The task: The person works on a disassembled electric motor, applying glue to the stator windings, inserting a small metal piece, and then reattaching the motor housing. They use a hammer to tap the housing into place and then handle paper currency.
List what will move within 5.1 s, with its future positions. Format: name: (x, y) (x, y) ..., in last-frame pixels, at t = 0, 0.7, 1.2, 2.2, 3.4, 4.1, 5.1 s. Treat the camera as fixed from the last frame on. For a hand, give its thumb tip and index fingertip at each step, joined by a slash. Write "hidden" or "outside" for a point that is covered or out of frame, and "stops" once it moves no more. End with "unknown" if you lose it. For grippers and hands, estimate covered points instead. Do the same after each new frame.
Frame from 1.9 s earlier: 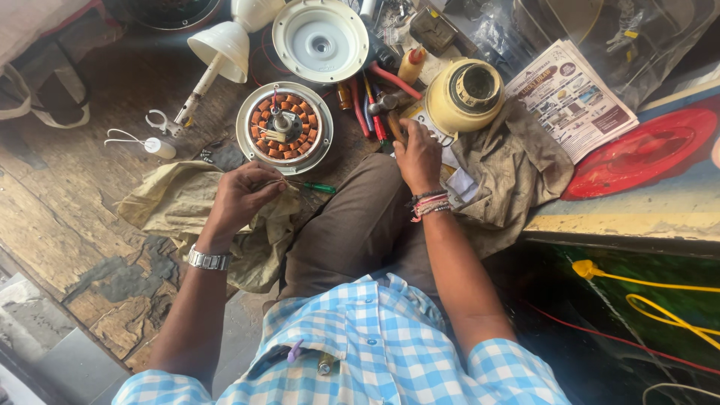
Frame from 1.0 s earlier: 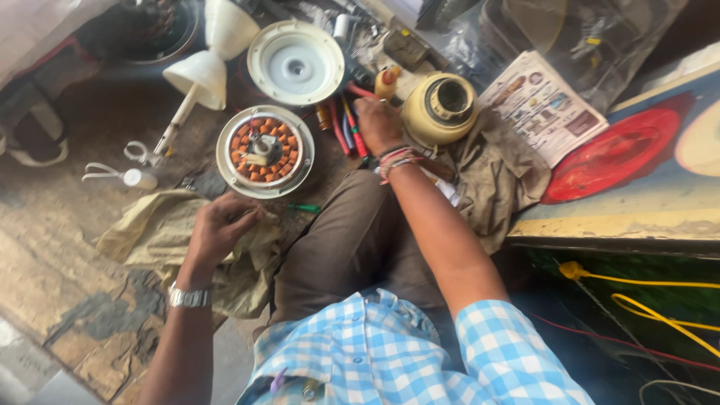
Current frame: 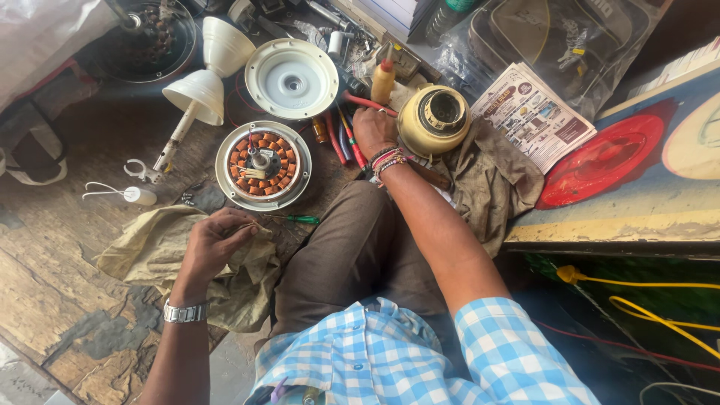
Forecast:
pale olive cloth rag: (178, 256) (179, 260) (184, 265) (180, 276) (178, 269) (166, 269) (167, 268)
small green-handled cutter: hidden hidden hidden (324, 235) (275, 212) (250, 215) (267, 215)
left hand: (255, 229)/(257, 224) (257, 231)/(257, 223) (261, 234)/(262, 227) (257, 232)/(257, 226) (256, 214)/(259, 205) (255, 219)/(261, 207) (258, 219)/(262, 215)
right hand: (361, 113)/(361, 114) (367, 119)/(374, 115) (349, 147)/(353, 143) (302, 205)/(297, 192) (289, 207)/(287, 198) (274, 220)/(263, 215) (274, 222)/(272, 219)

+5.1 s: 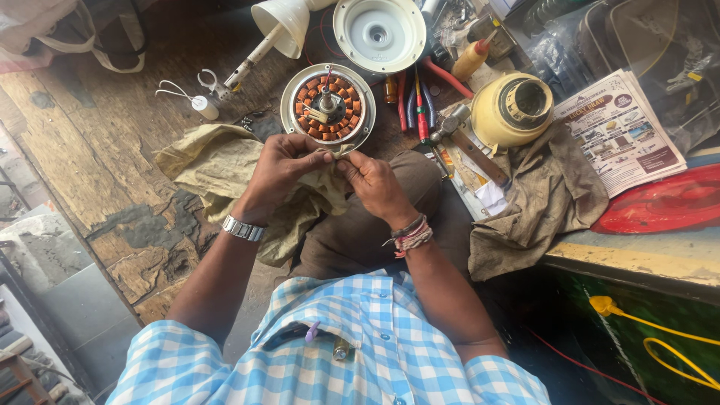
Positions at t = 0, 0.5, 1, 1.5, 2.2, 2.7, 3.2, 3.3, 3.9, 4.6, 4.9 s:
pale olive cloth rag: (236, 178) (236, 175) (231, 169) (205, 174) (220, 162) (217, 162) (222, 159) (221, 160) (225, 156) (224, 145) (218, 151)
small green-handled cutter: (347, 152) (346, 149) (336, 144) (407, 158) (378, 97) stops
left hand: (327, 157)/(330, 154) (328, 156)/(330, 157) (318, 147)/(321, 150) (272, 142)/(275, 143) (311, 130)/(317, 128) (321, 145)/(320, 139) (330, 153)/(329, 151) (342, 172)/(342, 167) (326, 134)/(325, 132) (320, 123)/(317, 125) (308, 128)/(306, 128)
right hand: (339, 164)/(336, 161) (334, 160)/(327, 163) (322, 155)/(317, 162) (436, 123)/(417, 132) (340, 123)/(339, 103) (325, 134)/(329, 128) (334, 133)/(340, 138) (349, 120)/(354, 123) (337, 122)/(326, 115) (320, 100)/(328, 102) (308, 105)/(316, 109)

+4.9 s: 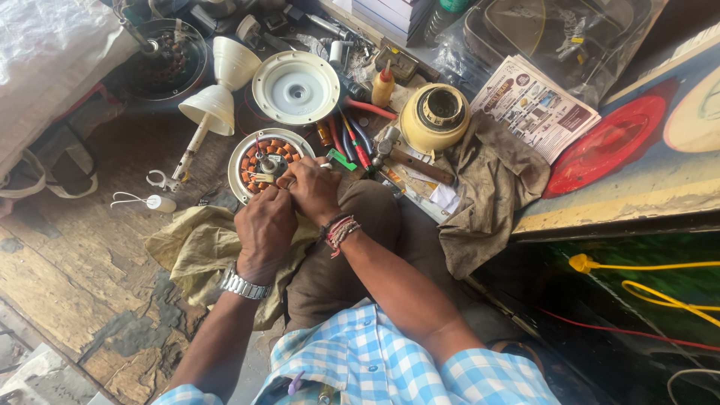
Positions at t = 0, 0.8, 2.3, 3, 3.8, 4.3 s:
pale olive cloth rag: (216, 251) (92, 305) (124, 283) stops
thin strip of olive cloth: hidden (314, 154) (308, 181) (311, 179) (309, 182) (347, 156)
left hand: (288, 203)/(286, 203) outside/(6, 285) (303, 175)/(307, 179) (308, 178)/(309, 178) (308, 176)/(308, 181) (320, 103)/(323, 110)
right hand: (282, 181)/(290, 181) (321, 148)/(319, 144) (317, 181)/(317, 170) (316, 182)/(314, 180) (312, 192)/(313, 193) (349, 162)/(349, 155)

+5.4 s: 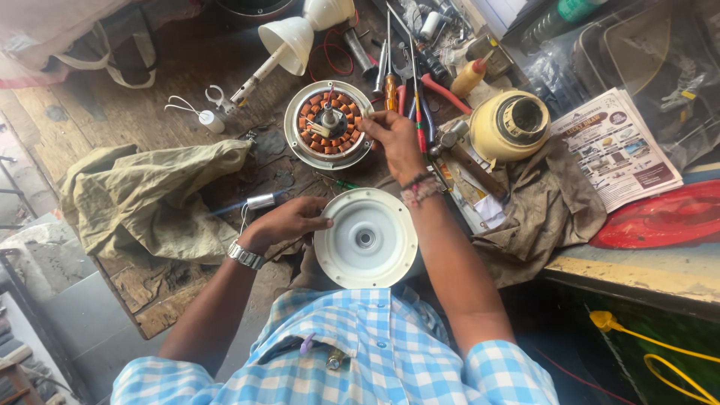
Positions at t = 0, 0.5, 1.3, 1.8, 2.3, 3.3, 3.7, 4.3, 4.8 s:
thin strip of olive cloth: (362, 123) (396, 113) (338, 109) (329, 109) (332, 112) (342, 105) (329, 123) (335, 115) (336, 114)
left hand: (332, 226)/(340, 214) (331, 154)/(326, 154) (324, 124)/(319, 89) (331, 127)/(331, 100) (334, 125)/(330, 102) (330, 126)/(323, 85) (325, 130)/(317, 107) (327, 112)/(322, 108) (328, 112)/(325, 109)
right hand: (365, 122)/(365, 119) (389, 114)/(389, 113) (342, 106)/(351, 103) (340, 107)/(339, 99) (342, 118)/(338, 108) (352, 109)/(352, 105) (341, 120)/(344, 119) (345, 113)/(351, 114) (348, 121)/(345, 114)

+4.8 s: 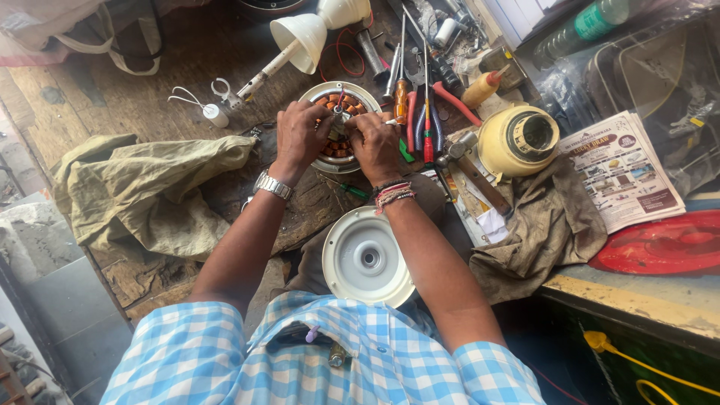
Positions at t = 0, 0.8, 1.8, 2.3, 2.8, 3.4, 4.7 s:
white round motor cover: (370, 258) (370, 258) (370, 258) (370, 258) (370, 258) (364, 264) (265, 147)
left hand: (331, 120)/(328, 117) (342, 136)/(331, 119) (336, 141)/(325, 114) (338, 137)/(331, 119) (336, 140)/(327, 113) (317, 284)/(343, 257) (209, 152)/(232, 128)
right hand: (351, 132)/(348, 125) (357, 126)/(356, 118) (367, 126)/(365, 118) (367, 127)/(366, 120) (368, 128)/(367, 121) (376, 125)/(378, 120) (375, 150)/(374, 140)

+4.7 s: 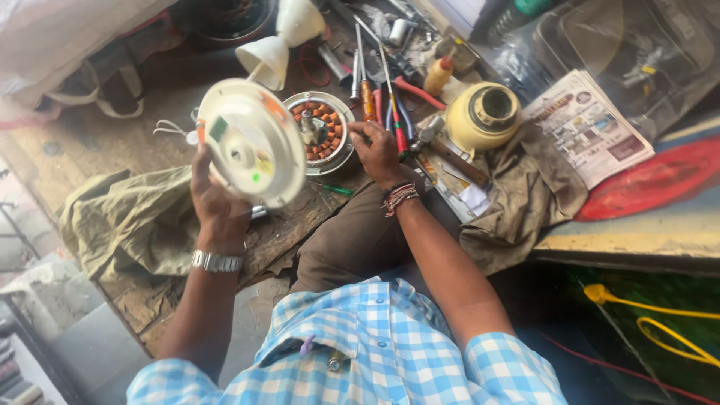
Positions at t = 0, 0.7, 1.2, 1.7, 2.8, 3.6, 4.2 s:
white round motor cover: (252, 144) (294, 101) (310, 105) (309, 106) (314, 118) stops
left hand: (201, 146)/(219, 127) (245, 89)/(256, 96) (269, 82)/(271, 93) (274, 81)/(272, 91) (293, 110)/(278, 100) (323, 128)/(299, 92) (317, 128)/(281, 95)
right hand: (351, 133)/(349, 125) (303, 113)/(313, 86) (314, 116)/(326, 85) (356, 96)/(352, 87) (350, 126)/(356, 110) (351, 122)/(355, 111) (349, 124)/(356, 125)

